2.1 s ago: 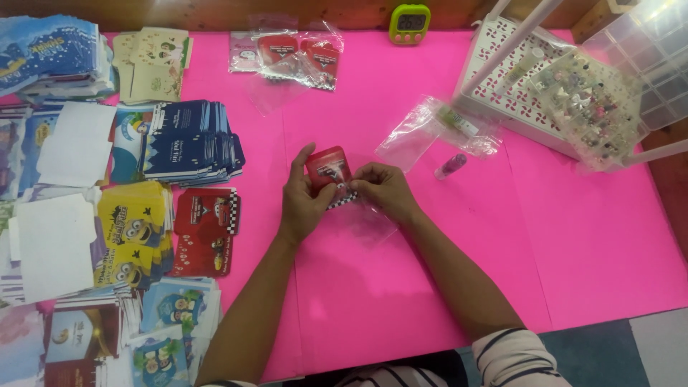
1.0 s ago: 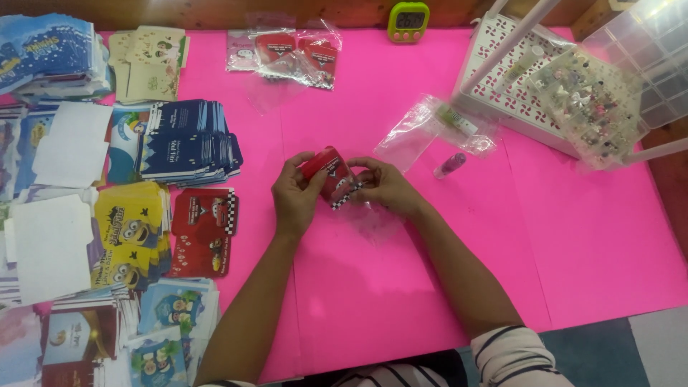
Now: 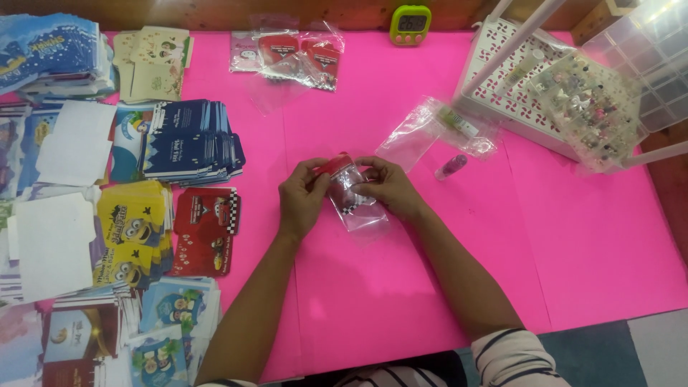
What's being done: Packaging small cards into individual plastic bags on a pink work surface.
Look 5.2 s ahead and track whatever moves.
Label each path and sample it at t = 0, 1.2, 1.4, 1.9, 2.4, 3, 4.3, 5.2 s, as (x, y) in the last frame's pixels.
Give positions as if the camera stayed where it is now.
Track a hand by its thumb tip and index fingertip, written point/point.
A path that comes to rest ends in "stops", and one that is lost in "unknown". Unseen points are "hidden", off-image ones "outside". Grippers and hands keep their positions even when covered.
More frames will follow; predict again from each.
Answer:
red Cars envelope: (342, 184) (360, 202) (360, 202) (363, 206) (366, 210) (367, 211) (367, 215) (351, 191)
small clear plastic bag: (357, 204) (363, 209) (362, 208) (364, 208) (366, 210) (367, 210) (366, 211) (349, 189)
left hand: (324, 177)/(326, 161) (344, 186)/(342, 177) (344, 184)/(338, 173) (348, 188)/(345, 180) (351, 191)/(347, 184) (350, 193)/(351, 185) (355, 196)/(352, 189) (332, 175)/(331, 173)
right hand: (352, 191)/(352, 162) (352, 187)/(357, 168) (352, 182)/(358, 171) (357, 175)/(357, 170) (352, 173)/(352, 168) (353, 177)/(353, 171) (359, 170)/(357, 169) (353, 189)/(346, 169)

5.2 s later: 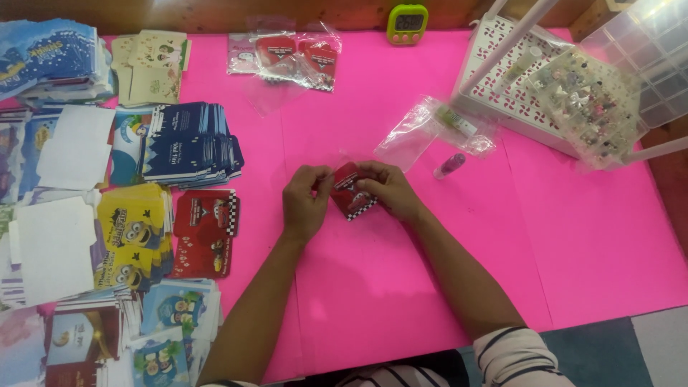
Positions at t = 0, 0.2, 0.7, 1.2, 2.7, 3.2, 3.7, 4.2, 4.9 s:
red Cars envelope: (350, 191) (352, 191) (348, 184) (345, 85) (318, 60) (318, 60) (318, 60) (318, 60) (317, 67)
small clear plastic bag: (348, 189) (350, 189) (346, 181) (346, 80) (316, 55) (316, 55) (316, 55) (316, 55) (316, 62)
small clear plastic bag: (275, 90) (275, 90) (275, 90) (275, 90) (275, 90) (269, 119) (281, 120) stops
small clear plastic bag: hidden hidden hidden hidden hidden hidden (315, 140) (304, 153) (303, 152)
left hand: (332, 176)/(331, 174) (332, 175)/(330, 170) (326, 173)/(324, 165) (311, 168)/(297, 146) (311, 169)/(300, 148) (309, 166)/(301, 147) (312, 167)/(307, 155) (320, 168)/(304, 147) (321, 173)/(307, 148)
right hand: (352, 189)/(346, 169) (355, 184)/(348, 172) (356, 183)/(350, 168) (357, 92)/(361, 87) (327, 85)/(341, 58) (289, 121)/(285, 117) (313, 153)/(304, 147) (334, 106)/(330, 91) (309, 125)/(305, 114)

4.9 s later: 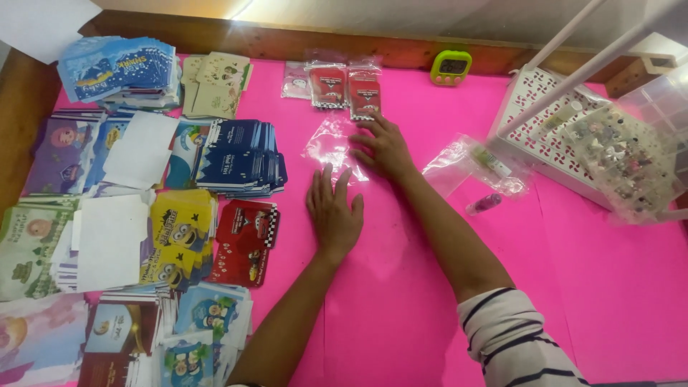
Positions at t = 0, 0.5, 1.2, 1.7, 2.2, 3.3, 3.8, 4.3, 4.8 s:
small clear plastic bag: (331, 143) (356, 167) (373, 175) stops
small clear plastic bag: (344, 175) (379, 199) (390, 206) (390, 206) (390, 206) hidden hidden hidden hidden
red Cars envelope with white inside: (245, 242) (245, 242) (245, 242) (246, 241) (292, 217) (389, 203) (391, 194) (392, 201) (397, 208)
purple glue stick: (484, 203) (484, 203) (484, 203) (484, 203) (484, 203) (484, 203) (449, 204) (404, 222) (395, 215)
left hand: (359, 197)/(349, 172) (360, 201)/(353, 176) (354, 203)/(344, 187) (365, 201)/(356, 179) (325, 199)/(330, 172) (360, 199)/(359, 192) (360, 192)/(357, 191) (367, 200)/(364, 194) (366, 201)/(364, 198)
right hand: (350, 150)/(348, 140) (385, 175)/(389, 172) (321, 230)/(320, 226) (257, 270)/(259, 262) (322, 209)/(324, 196) (464, 208)/(521, 198) (443, 208)/(457, 195) (399, 230)/(413, 214) (393, 219)/(405, 204)

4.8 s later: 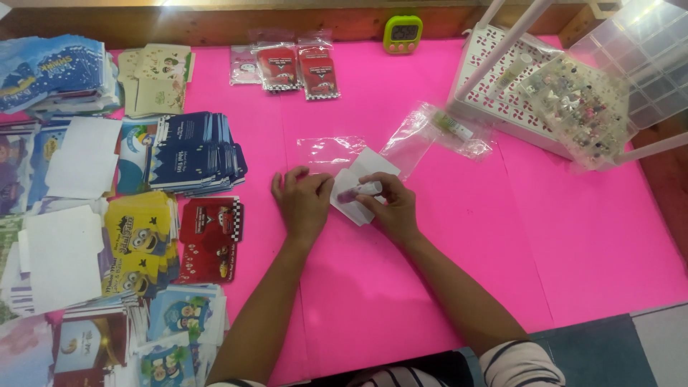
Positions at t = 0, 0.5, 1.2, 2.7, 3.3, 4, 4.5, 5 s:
red Cars envelope with white inside: (363, 185) (364, 184) (363, 186) (364, 188) (366, 189) (358, 206) (359, 206) (363, 202)
purple glue stick: (360, 191) (346, 188) (361, 207) (381, 211) (383, 204) (355, 184) (349, 192) (353, 191)
left hand: (331, 181)/(329, 179) (328, 182)/(325, 168) (330, 181)/(326, 171) (330, 181)/(327, 172) (335, 188)/(335, 178) (325, 178)/(321, 158) stops
right hand: (358, 196)/(367, 179) (342, 197)/(342, 180) (353, 211)/(352, 194) (373, 211)/(373, 195) (380, 209)/(388, 185) (351, 190)/(362, 173) (345, 198)/(355, 185) (351, 196)/(357, 185)

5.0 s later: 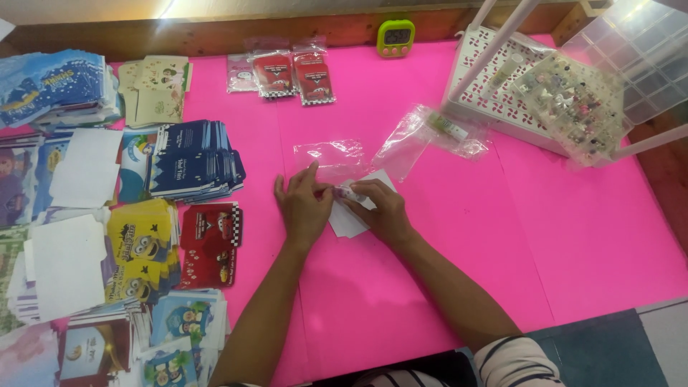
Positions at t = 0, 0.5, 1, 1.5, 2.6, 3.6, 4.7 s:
red Cars envelope with white inside: (360, 204) (359, 205) (361, 214) (360, 210) (357, 189) (366, 187) (367, 186)
purple glue stick: (349, 193) (363, 185) (430, 154) (442, 158) stops
left hand: (328, 192)/(318, 164) (326, 193)/(319, 163) (332, 192)/(331, 177) (336, 191)/(335, 186) (321, 179)/(324, 174) (322, 209)/(334, 202) (337, 206)/(342, 202)
right hand: (348, 198)/(353, 187) (356, 185)/(363, 175) (421, 166)/(430, 150) (430, 164)/(442, 149) (359, 216)/(364, 217) (364, 209)/(365, 208) (358, 207)/(360, 202)

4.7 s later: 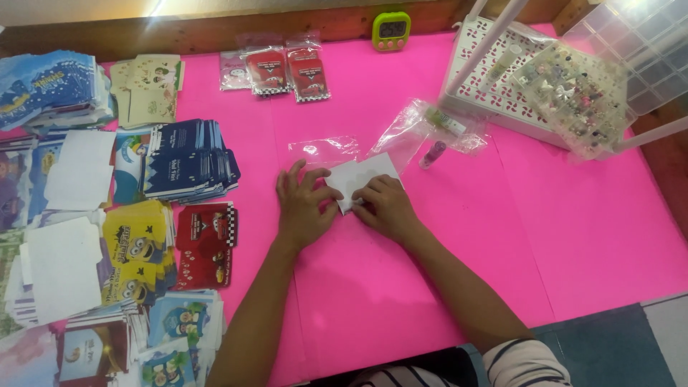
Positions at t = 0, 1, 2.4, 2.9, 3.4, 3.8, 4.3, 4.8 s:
red Cars envelope with white inside: (362, 183) (365, 179) (368, 180) (359, 180) (355, 180) (352, 183) (351, 184) (343, 186)
left hand: (333, 204)/(338, 200) (348, 201)/(340, 195) (347, 205)/(340, 177) (347, 206)/(340, 177) (347, 206)/(340, 178) (346, 207)/(340, 179) (338, 202)/(344, 170) (355, 205)/(361, 190)
right hand: (354, 205)/(356, 199) (356, 207)/(355, 207) (359, 222)/(380, 192) (355, 225)/(367, 189) (352, 230)/(364, 206) (351, 234)/(358, 207) (349, 232)/(351, 209) (346, 241)/(346, 218)

